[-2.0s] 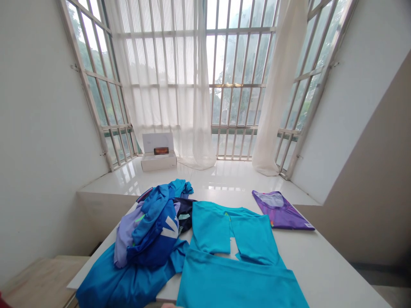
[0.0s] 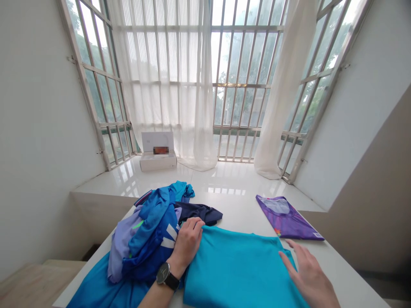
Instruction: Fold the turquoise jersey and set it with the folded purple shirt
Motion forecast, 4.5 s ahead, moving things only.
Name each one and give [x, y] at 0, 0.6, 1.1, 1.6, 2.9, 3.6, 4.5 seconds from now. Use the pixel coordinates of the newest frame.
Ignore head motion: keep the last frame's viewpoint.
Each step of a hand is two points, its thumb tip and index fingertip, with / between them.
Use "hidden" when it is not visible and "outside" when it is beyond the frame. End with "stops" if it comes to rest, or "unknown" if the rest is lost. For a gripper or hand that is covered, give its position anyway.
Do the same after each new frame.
turquoise jersey: [239, 269] [231, 260] [236, 250] [237, 229] [236, 225] stops
left hand: [200, 228]/[206, 225] [213, 285]/[211, 264] [237, 295]/[229, 265] [244, 261]/[240, 238] [217, 248]/[219, 247] [234, 264]/[227, 252] [224, 261]/[225, 260]
right hand: [280, 252]/[283, 242] [242, 262]/[248, 244] [230, 228]/[229, 212] [237, 237]/[239, 224] [237, 232]/[238, 221] [236, 222]/[240, 233] [238, 220]/[245, 230]

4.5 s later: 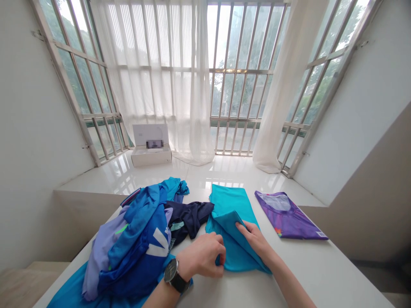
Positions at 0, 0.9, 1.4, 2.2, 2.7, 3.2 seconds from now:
turquoise jersey: [234, 225] [236, 225] [235, 221] [233, 222] [241, 238] [245, 257]
left hand: [220, 269]/[220, 268] [228, 252]/[222, 256] [223, 245]/[219, 244] [216, 234]/[208, 237] [219, 243]/[217, 236] [220, 235]/[220, 233]
right hand: [236, 223]/[244, 233] [240, 221]/[242, 231] [234, 229]/[239, 240] [226, 244]/[227, 224] [237, 281]/[234, 242] outside/[238, 278]

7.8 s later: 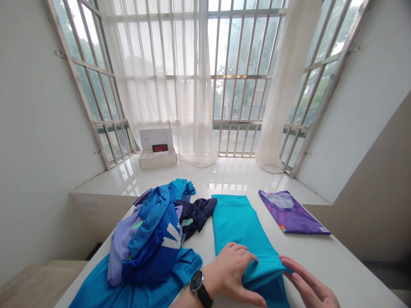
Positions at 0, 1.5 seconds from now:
left hand: outside/[259, 265] [254, 264]/[245, 270]
right hand: [293, 274]/[282, 260] [271, 298]/[265, 294]

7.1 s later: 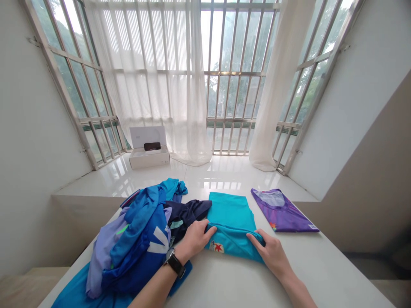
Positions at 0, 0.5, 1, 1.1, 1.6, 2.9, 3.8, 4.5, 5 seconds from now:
dark navy garment: [188, 214] [188, 214] [188, 214] [188, 214] [188, 214] [187, 211] [181, 204] [185, 213] [185, 213]
left hand: [216, 226]/[210, 234] [212, 223]/[207, 234] [212, 225]/[208, 230] [211, 225]/[207, 229] [210, 225]/[210, 220] [195, 216]/[203, 211] [190, 210]/[193, 203] [215, 229]/[217, 226] [215, 226]/[215, 227]
right hand: [248, 234]/[252, 240] [250, 235]/[257, 245] [252, 233]/[257, 242] [252, 233]/[258, 243] [256, 234]/[259, 240] [258, 234]/[261, 230] [247, 245]/[244, 241] [249, 239]/[248, 234] [250, 231]/[250, 230]

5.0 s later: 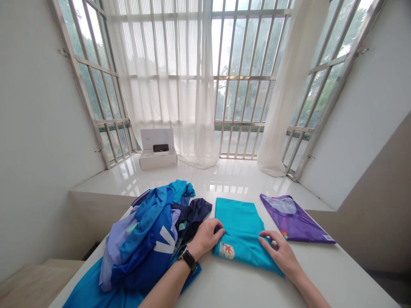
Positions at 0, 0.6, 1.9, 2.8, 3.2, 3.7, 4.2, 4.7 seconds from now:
left hand: [223, 230]/[223, 230] [224, 228]/[224, 230] [223, 226]/[222, 229] [222, 223]/[222, 225] [220, 225]/[222, 225] [217, 224]/[222, 225] [218, 227]/[224, 228] [222, 235]/[225, 234]
right hand: [259, 237]/[259, 237] [258, 237]/[260, 240] [259, 236]/[262, 241] [258, 235]/[264, 241] [258, 234]/[264, 240] [258, 236]/[261, 237] [264, 236]/[264, 236] [252, 245]/[253, 247]

